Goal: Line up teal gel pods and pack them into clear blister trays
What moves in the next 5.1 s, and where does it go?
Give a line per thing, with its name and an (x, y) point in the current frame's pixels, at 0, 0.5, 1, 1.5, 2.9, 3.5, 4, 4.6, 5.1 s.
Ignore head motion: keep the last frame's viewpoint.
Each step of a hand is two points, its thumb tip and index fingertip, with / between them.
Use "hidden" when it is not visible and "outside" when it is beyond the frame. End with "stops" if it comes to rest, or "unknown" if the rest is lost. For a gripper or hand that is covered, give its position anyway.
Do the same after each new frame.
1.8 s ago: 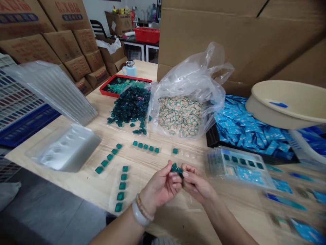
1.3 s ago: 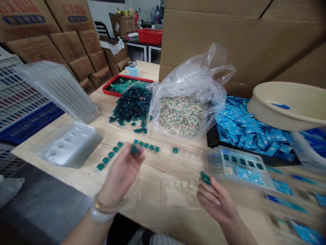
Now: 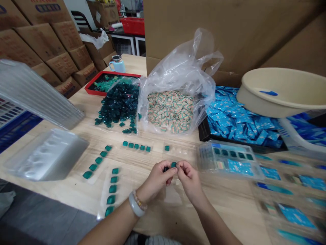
teal gel pod: (174, 165) (173, 157) (172, 149) (168, 150) stops
teal gel pod: (166, 169) (159, 160) (152, 153) (147, 146) hidden hidden hidden hidden hidden
teal gel pod: hidden hidden hidden hidden hidden (140, 145) (166, 180) (176, 151) (172, 153)
left hand: (177, 168)/(173, 173) (172, 152)/(173, 158) (169, 146)/(171, 149) (155, 146)/(154, 148) (112, 112)/(111, 109) (142, 146)/(141, 149) (164, 178)/(166, 182) (174, 175)/(174, 170) (166, 175)/(167, 171)
right hand: (176, 166)/(178, 172) (174, 159)/(173, 154) (176, 152)/(173, 149) (175, 156)/(174, 159) unknown

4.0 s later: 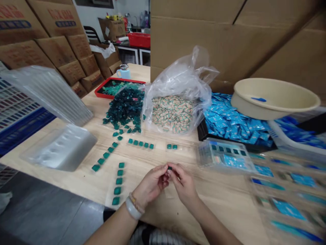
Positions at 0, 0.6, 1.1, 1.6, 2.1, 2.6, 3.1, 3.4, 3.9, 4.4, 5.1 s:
teal gel pod: (169, 168) (178, 147) (173, 149) (171, 149) (173, 148) stops
teal gel pod: hidden hidden hidden hidden (124, 125) (150, 142) (179, 149) stops
teal gel pod: hidden hidden hidden hidden hidden hidden hidden hidden (131, 128) (145, 137) (182, 160)
teal gel pod: hidden hidden hidden hidden hidden hidden hidden hidden (126, 129) (137, 136) (167, 155)
left hand: (168, 166)/(169, 170) (176, 168)/(176, 164) (168, 168)/(169, 164) (165, 165)/(167, 161) (122, 129)/(123, 128) (150, 140)/(150, 139) (170, 151)/(173, 148) (166, 147)/(170, 143) (130, 131)/(130, 129) (134, 126)/(133, 127) (178, 159)/(175, 155)
right hand: (169, 172)/(166, 165) (179, 149)/(177, 146) (176, 151)/(173, 149) (172, 151)/(170, 147) (127, 125)/(123, 123) (148, 145)/(147, 142) (182, 150)/(179, 150) (181, 153)/(178, 148) (137, 128)/(135, 128) (137, 124)/(137, 121) (174, 158)/(171, 156)

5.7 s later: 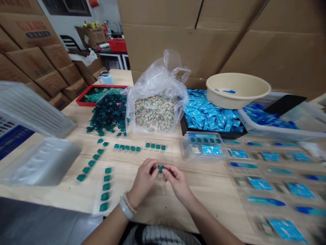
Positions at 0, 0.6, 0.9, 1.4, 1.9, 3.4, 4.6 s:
teal gel pod: (160, 168) (169, 147) (170, 148) stops
teal gel pod: (149, 159) (147, 165) (146, 164) (149, 176) (152, 190) (152, 175) (137, 173)
left hand: (158, 168)/(160, 165) (151, 166)/(153, 162) (153, 168)/(152, 164) (157, 190)/(156, 190) (155, 185)/(157, 191) (151, 183)/(153, 185) (95, 140)/(98, 142)
right hand: (163, 170)/(161, 167) (171, 150)/(165, 148) (167, 154)/(164, 148) (156, 190)/(160, 193) (158, 187)/(161, 191) (157, 178)/(153, 174) (112, 139)/(112, 135)

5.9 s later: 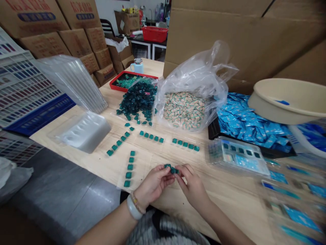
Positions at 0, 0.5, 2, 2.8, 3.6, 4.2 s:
teal gel pod: (174, 171) (173, 168) hidden (185, 177) stops
teal gel pod: (167, 166) (162, 165) (171, 158) (180, 177) stops
teal gel pod: hidden hidden hidden (148, 119) (168, 158) (167, 168)
left hand: (171, 168)/(171, 169) (165, 167)/(163, 172) (158, 168)/(163, 164) (138, 120)/(136, 120) (151, 156)/(152, 156) (164, 170)/(165, 170)
right hand: (177, 174)/(173, 170) (173, 170)/(171, 169) (171, 159)/(165, 158) (144, 118)/(142, 116) (162, 157)/(165, 159) (165, 170)/(164, 175)

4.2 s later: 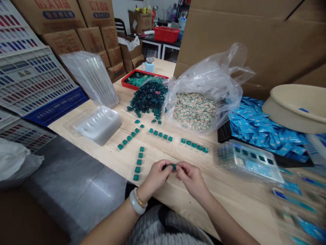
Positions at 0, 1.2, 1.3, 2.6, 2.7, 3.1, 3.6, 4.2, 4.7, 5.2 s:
teal gel pod: (174, 167) (170, 164) (169, 164) (181, 182) (181, 182) (181, 182) hidden hidden hidden hidden
teal gel pod: (165, 167) (161, 165) (162, 164) (174, 175) (174, 175) (174, 175) hidden hidden hidden hidden
clear blister tray: (172, 181) (172, 181) (172, 181) (172, 181) (172, 181) (223, 241) outside outside outside outside
left hand: (175, 167)/(176, 167) (160, 165)/(161, 161) (162, 162)/(161, 158) (137, 185)/(149, 180) (142, 186)/(155, 183) (172, 200)/(178, 188) outside outside/(300, 236) outside outside/(297, 235)
right hand: (176, 167)/(174, 172) (167, 165)/(167, 166) (166, 163)/(164, 160) (190, 227)/(189, 194) (195, 223)/(195, 199) outside/(229, 234) outside outside outside outside

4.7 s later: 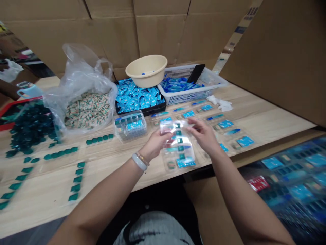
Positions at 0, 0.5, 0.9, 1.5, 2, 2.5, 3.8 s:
clear blister tray: (177, 142) (181, 156) (175, 153) (164, 160) (150, 163) (155, 162) (155, 162)
clear blister tray with five teal pods: (78, 180) (78, 180) (78, 180) (78, 180) (79, 180) (112, 162) (167, 134)
blister pack with blue sachet and applicator: (181, 161) (181, 161) (179, 160) (165, 167) (151, 171) (155, 168) (155, 168)
left hand: (176, 134)/(175, 132) (168, 164)/(160, 152) (166, 161)/(156, 147) (153, 160)/(152, 152) (95, 205)/(87, 186) (94, 185)/(97, 178) (161, 139)/(159, 138)
right hand: (187, 131)/(186, 126) (189, 147)/(188, 148) (184, 146)/(183, 141) (171, 161)/(171, 153) (143, 167)/(144, 154) (117, 166)/(114, 162) (169, 137)/(170, 130)

